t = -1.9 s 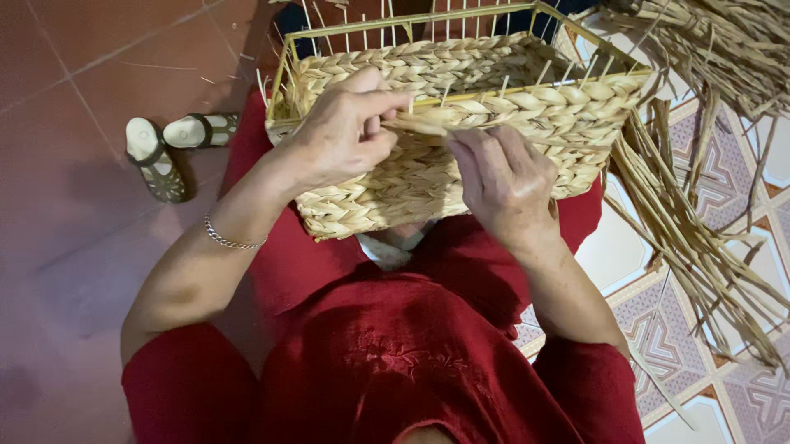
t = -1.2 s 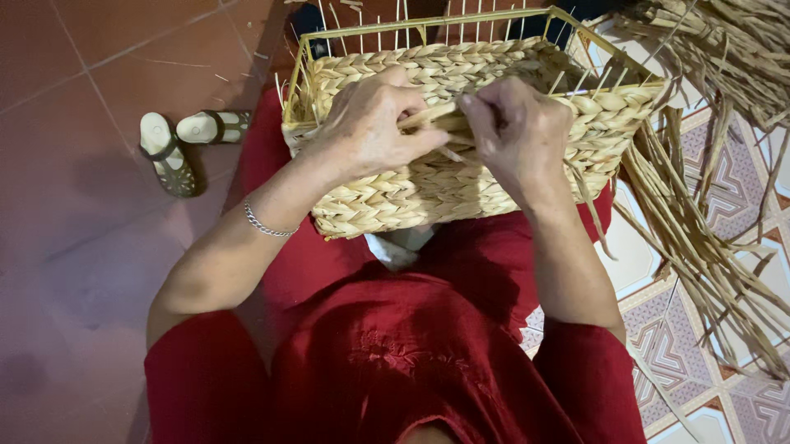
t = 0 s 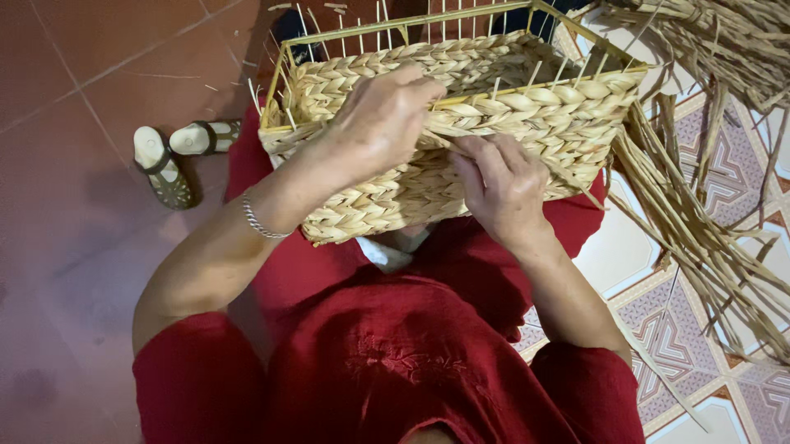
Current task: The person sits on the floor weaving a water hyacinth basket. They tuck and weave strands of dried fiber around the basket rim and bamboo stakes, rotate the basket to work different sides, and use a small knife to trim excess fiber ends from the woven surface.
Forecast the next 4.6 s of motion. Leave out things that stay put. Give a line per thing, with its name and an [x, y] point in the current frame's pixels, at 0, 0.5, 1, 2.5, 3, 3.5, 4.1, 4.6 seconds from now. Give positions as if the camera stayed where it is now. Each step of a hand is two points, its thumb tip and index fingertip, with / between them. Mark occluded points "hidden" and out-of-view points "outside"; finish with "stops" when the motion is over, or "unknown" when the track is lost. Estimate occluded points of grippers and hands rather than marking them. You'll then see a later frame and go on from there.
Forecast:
woven water hyacinth basket: [444, 126] [446, 125] [447, 125] [449, 131] [458, 127] [460, 120] [461, 107] [463, 115]
dried fiber strand: [457, 136] hidden hidden [497, 133] [508, 131] [500, 122] [466, 36] [479, 44]
dried fiber strand: hidden hidden hidden [473, 165] [505, 169] [417, 167] stops
left hand: [412, 104]/[437, 88] [419, 143]/[445, 108] [431, 123]/[427, 113] [426, 117]/[426, 113] [429, 118]/[426, 116] [431, 129]/[431, 122] [457, 70]/[451, 94] [440, 119]/[457, 113]
right hand: [453, 153]/[462, 140] [444, 121]/[455, 121] [456, 104]/[471, 105] [526, 199]/[539, 195] [580, 177]/[586, 166] [492, 157]/[507, 149] [463, 135]/[462, 127] [464, 134]/[458, 122]

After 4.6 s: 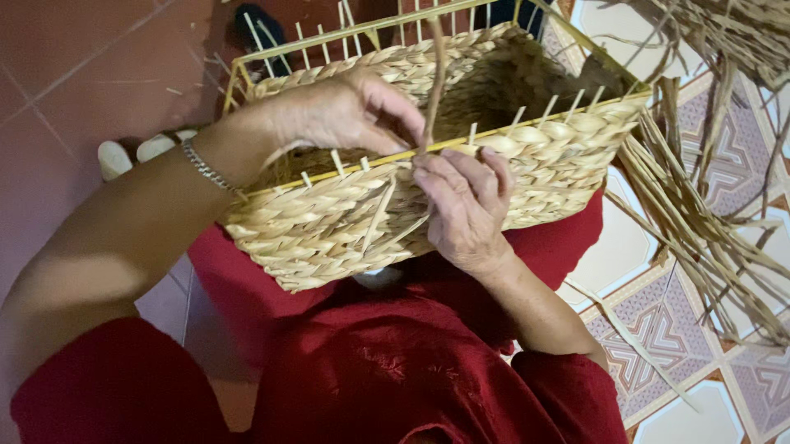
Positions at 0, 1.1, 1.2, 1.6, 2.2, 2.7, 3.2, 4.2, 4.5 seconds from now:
woven water hyacinth basket: [430, 154] [447, 150] [445, 148] [445, 152] [442, 153] [445, 154] stops
dried fiber strand: [436, 89] [403, 87] [407, 83] [457, 75] [451, 78] [455, 48] [455, 48] hidden hidden
dried fiber strand: [379, 216] hidden hidden hidden [472, 172] [516, 171] [456, 178] [479, 155] [469, 152]
left hand: [403, 157]/[423, 148] [370, 13]/[368, 12] outside/[365, 32] [454, 100]/[444, 107] [465, 55]/[452, 48] [453, 140]/[464, 137] [455, 143]/[468, 136] [453, 115]/[453, 120] [468, 85]/[453, 103]
right hand: [432, 178]/[421, 172] [442, 170]/[438, 168] [441, 169]/[436, 165] [452, 182]/[449, 181] [495, 171]/[504, 169] [518, 176]/[542, 168] [484, 175]/[485, 142] [487, 180]/[505, 154] [474, 175]/[486, 150]

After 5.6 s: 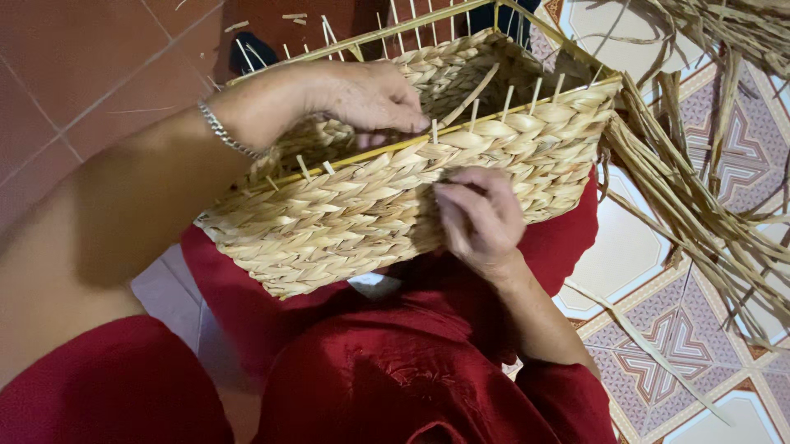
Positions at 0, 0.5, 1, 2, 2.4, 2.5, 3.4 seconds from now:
woven water hyacinth basket: [413, 150] [418, 160] [419, 172] [442, 144] [445, 151] [435, 128] [427, 74]
left hand: [424, 127]/[408, 138] [455, 129]/[456, 116] [427, 154]/[407, 162] [268, 133]/[242, 96] [301, 224]/[239, 191] [278, 177]/[227, 127] [240, 128]/[242, 109]
right hand: [447, 189]/[448, 184] [571, 145]/[627, 110] [564, 111]/[598, 80] [607, 143]/[590, 122] [630, 122]/[602, 99] [625, 107]/[598, 86] [631, 80]/[607, 109]

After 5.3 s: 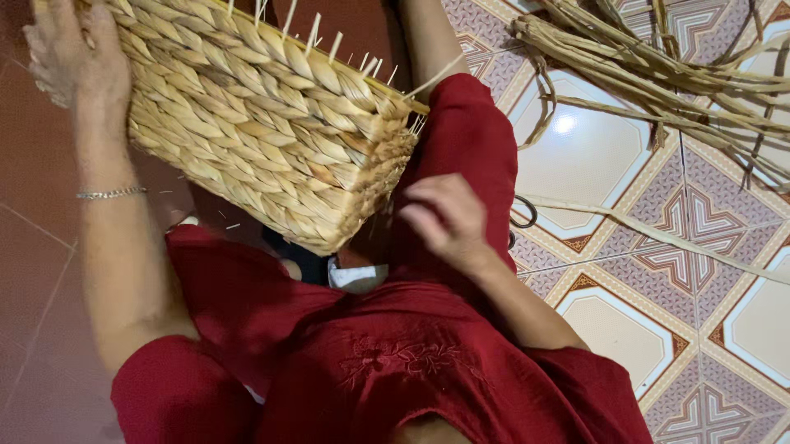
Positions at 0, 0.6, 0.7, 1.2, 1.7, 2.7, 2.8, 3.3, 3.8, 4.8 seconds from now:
woven water hyacinth basket: [247, 111] [261, 118] [267, 115] [269, 114] [259, 104] [257, 90] [261, 89] [262, 90] [263, 87] [309, 76]
dark metal scissors: [521, 213] hidden hidden hidden [570, 183] [437, 81] [441, 78] [439, 75] [443, 71] [514, 131]
left hand: outside [357, 200]/[282, 123] [342, 182]/[274, 102] [311, 173]/[251, 92] [319, 171]/[258, 86] [343, 173]/[293, 92] [344, 172]/[295, 90] [352, 174]/[302, 87] [354, 169]/[304, 86] [399, 199]/[385, 119]
right hand: [406, 211]/[416, 196] [521, 203]/[518, 181] [520, 207]/[515, 188] [528, 210]/[525, 195] [582, 190]/[601, 182] [443, 107]/[423, 70] [450, 105]/[429, 68] [444, 104]/[427, 65] [441, 95]/[433, 62] [518, 144]/[500, 116]

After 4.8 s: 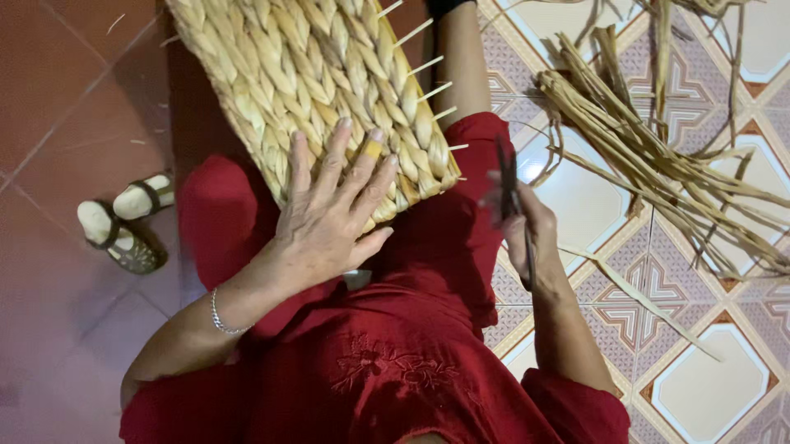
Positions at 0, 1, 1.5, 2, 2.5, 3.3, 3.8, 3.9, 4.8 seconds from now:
woven water hyacinth basket: [323, 92] [321, 88] [317, 84] [318, 83] [313, 82] [312, 79] [311, 75] [311, 76] [319, 70]
dark metal scissors: [512, 200] [498, 181] [475, 158] [483, 156] [466, 133] [479, 124] [462, 106] [463, 107] [461, 76]
left hand: [385, 231]/[391, 154] [392, 232]/[400, 156] [391, 229]/[399, 154] [394, 228]/[400, 153] [394, 227]/[400, 151] [394, 227]/[400, 152] [396, 226]/[400, 149] [396, 225]/[401, 148] [412, 99]/[402, 32]
right hand: [508, 207]/[494, 173] [484, 187]/[490, 155] [458, 164]/[471, 138] [479, 159]/[477, 139] [452, 141]/[461, 125] [476, 129]/[461, 121] [457, 102]/[465, 122] [457, 103]/[467, 128] [449, 72]/[451, 71]

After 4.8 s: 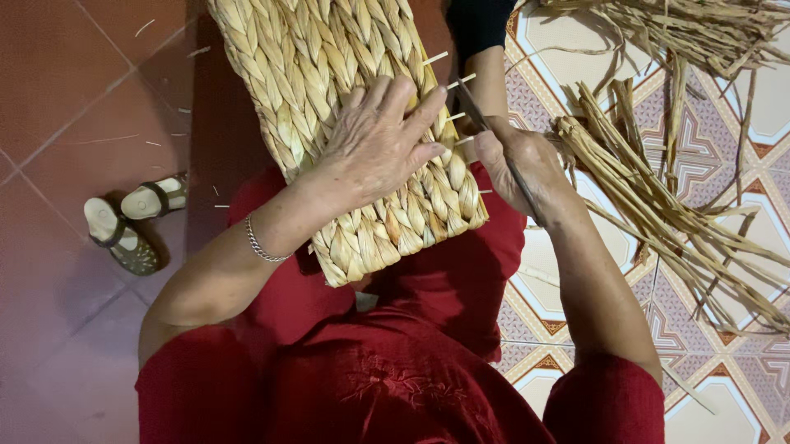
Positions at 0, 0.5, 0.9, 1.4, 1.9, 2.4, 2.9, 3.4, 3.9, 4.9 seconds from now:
woven water hyacinth basket: [352, 117] [349, 118] [348, 115] [350, 117] [352, 124] [351, 120] [347, 106] [356, 98] stops
dark metal scissors: [489, 136] [481, 132] [484, 130] [483, 114] [479, 107] [478, 104] [487, 89] [492, 59] [466, 45] [463, 20]
left hand: [439, 152]/[437, 91] [443, 150]/[439, 94] [443, 151]/[440, 93] [439, 152]/[432, 87] [442, 155]/[434, 87] [442, 154]/[432, 85] [442, 151]/[434, 84] [386, 40]/outside [403, 29]/outside [406, 26]/outside
right hand: [478, 134]/[478, 127] [475, 124]/[472, 146] [478, 125]/[472, 143] [477, 102]/[473, 130] [475, 95]/[475, 133] [472, 93]/[472, 123] [484, 77]/[474, 111] [475, 48]/[466, 55] [442, 34]/[449, 39] outside/[446, 18]

